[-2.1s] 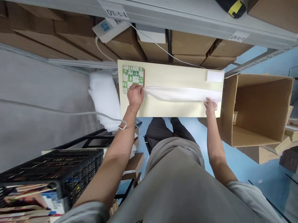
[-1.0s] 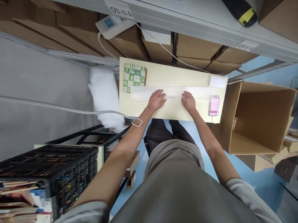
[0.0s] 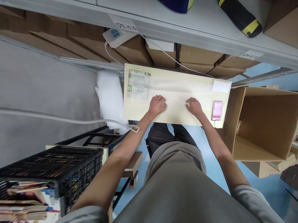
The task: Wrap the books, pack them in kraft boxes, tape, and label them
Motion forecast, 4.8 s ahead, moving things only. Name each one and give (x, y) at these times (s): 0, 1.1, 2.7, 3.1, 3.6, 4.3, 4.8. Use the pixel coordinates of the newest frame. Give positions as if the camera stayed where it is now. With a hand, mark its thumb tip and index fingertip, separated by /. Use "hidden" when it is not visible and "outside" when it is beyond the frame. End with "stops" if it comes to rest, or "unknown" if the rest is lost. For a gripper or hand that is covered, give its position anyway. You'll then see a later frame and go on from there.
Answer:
white foam wrap sheet: (176, 92) (164, 102) (168, 105) (168, 105) (168, 105) (162, 102) (168, 102)
green checkered book: (139, 85) (139, 85) (138, 95) (152, 104) stops
left hand: (164, 103)/(166, 102) (154, 112)/(159, 106) (133, 99)/(132, 98) (147, 108)/(147, 108) (146, 108)/(146, 106) (136, 105)/(133, 107) (147, 107)/(147, 108)
right hand: (187, 104)/(185, 103) (160, 109)/(160, 104) (140, 96)/(149, 86) (156, 105)/(163, 98) (159, 105)/(163, 98) (162, 105)/(165, 102) (159, 105)/(162, 102)

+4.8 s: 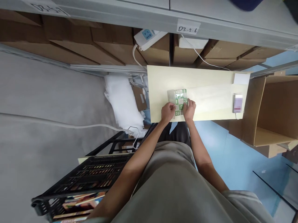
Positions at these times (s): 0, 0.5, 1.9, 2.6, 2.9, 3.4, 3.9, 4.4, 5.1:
white foam wrap sheet: (201, 99) (198, 99) (210, 94) (206, 97) (205, 95) (214, 89) (210, 93) (201, 96) (211, 101)
green checkered book: (179, 102) (178, 101) (201, 94) (196, 98) (195, 97) (210, 90) (208, 93) (198, 96) (210, 101)
left hand: (175, 106)/(175, 107) (171, 107)/(170, 103) (202, 101)/(200, 99) (193, 99)/(191, 99) (196, 100)/(193, 98) (216, 96)/(214, 93) (206, 96)/(203, 96) (196, 101)/(194, 98) (201, 101)/(198, 98)
right hand: (186, 103)/(186, 99) (180, 104)/(179, 105) (203, 107)/(200, 108) (205, 104)/(202, 99) (199, 103)/(196, 98) (220, 96)/(214, 94) (214, 99)/(212, 93) (196, 108)/(194, 103) (216, 104)/(211, 103)

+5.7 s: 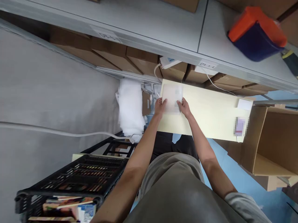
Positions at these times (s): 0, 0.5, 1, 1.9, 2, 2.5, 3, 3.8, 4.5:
kraft box with white labels: hidden hidden hidden outside outside outside outside (88, 206) (211, 122)
left hand: (168, 98)/(164, 98) (165, 100)/(163, 96) (131, 152)/(128, 148) outside outside outside outside outside (188, 117)/(183, 111)

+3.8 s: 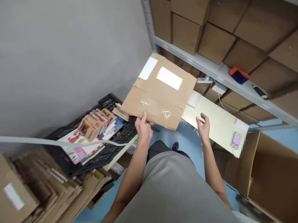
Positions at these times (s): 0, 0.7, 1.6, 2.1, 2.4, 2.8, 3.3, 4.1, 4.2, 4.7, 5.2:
kraft box with white labels: (159, 92) (213, 107) (220, 110) (221, 109) (221, 110) (220, 109) (223, 108) (219, 110) (220, 110) (219, 110) (215, 110)
left hand: (145, 112)/(145, 111) (201, 98)/(199, 98) (213, 105)/(209, 101) (210, 104)/(211, 100) (210, 107)/(213, 103) (213, 108)/(214, 106) (219, 100)/(215, 97) (216, 103)/(214, 102) (216, 102)/(214, 102) (213, 105)/(213, 103) (229, 83)/(230, 79)
right hand: (196, 118)/(199, 114) (228, 122)/(229, 123) (239, 122)/(234, 123) (236, 116)/(232, 118) (230, 114)/(228, 116) (226, 112)/(223, 115) (234, 113)/(240, 114) (230, 112)/(230, 110) (230, 112)/(230, 110) (229, 113)/(230, 110) (235, 83)/(239, 79)

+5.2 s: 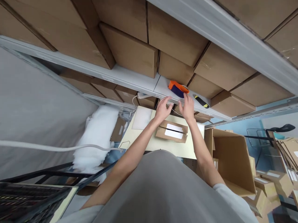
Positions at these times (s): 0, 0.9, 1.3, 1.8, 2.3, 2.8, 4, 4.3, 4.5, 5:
orange and blue tape dispenser: (178, 89) (171, 110) (170, 120) (173, 128) (171, 132) (177, 132) (185, 132) (205, 138) (201, 138) hidden
left hand: (172, 104)/(172, 97) (164, 120)/(162, 119) (153, 121)/(152, 108) (163, 126)/(161, 122) (160, 124)/(159, 125) (154, 125)/(154, 125) (163, 139)/(169, 121) stops
right hand: (179, 102)/(182, 94) (164, 121)/(165, 114) (164, 130)/(165, 124) (173, 135)/(172, 131) (174, 140)/(178, 138) (178, 136)/(182, 137) (187, 136)/(191, 137) (206, 138)/(210, 142) (202, 141)/(204, 140) unknown

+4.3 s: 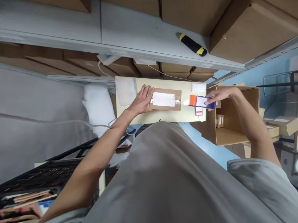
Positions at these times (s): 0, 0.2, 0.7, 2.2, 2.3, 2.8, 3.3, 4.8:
orange and blue tape dispenser: (202, 102) (198, 102) hidden (148, 27) stops
left hand: (154, 111)/(153, 88) (154, 111)/(153, 88) (153, 111)/(153, 88) (150, 100)/(144, 95) (152, 100)/(145, 94) (151, 97)/(145, 95) (146, 97)/(145, 94) (138, 94)/(142, 92)
right hand: (202, 103)/(209, 105) (199, 106)/(202, 103) unknown

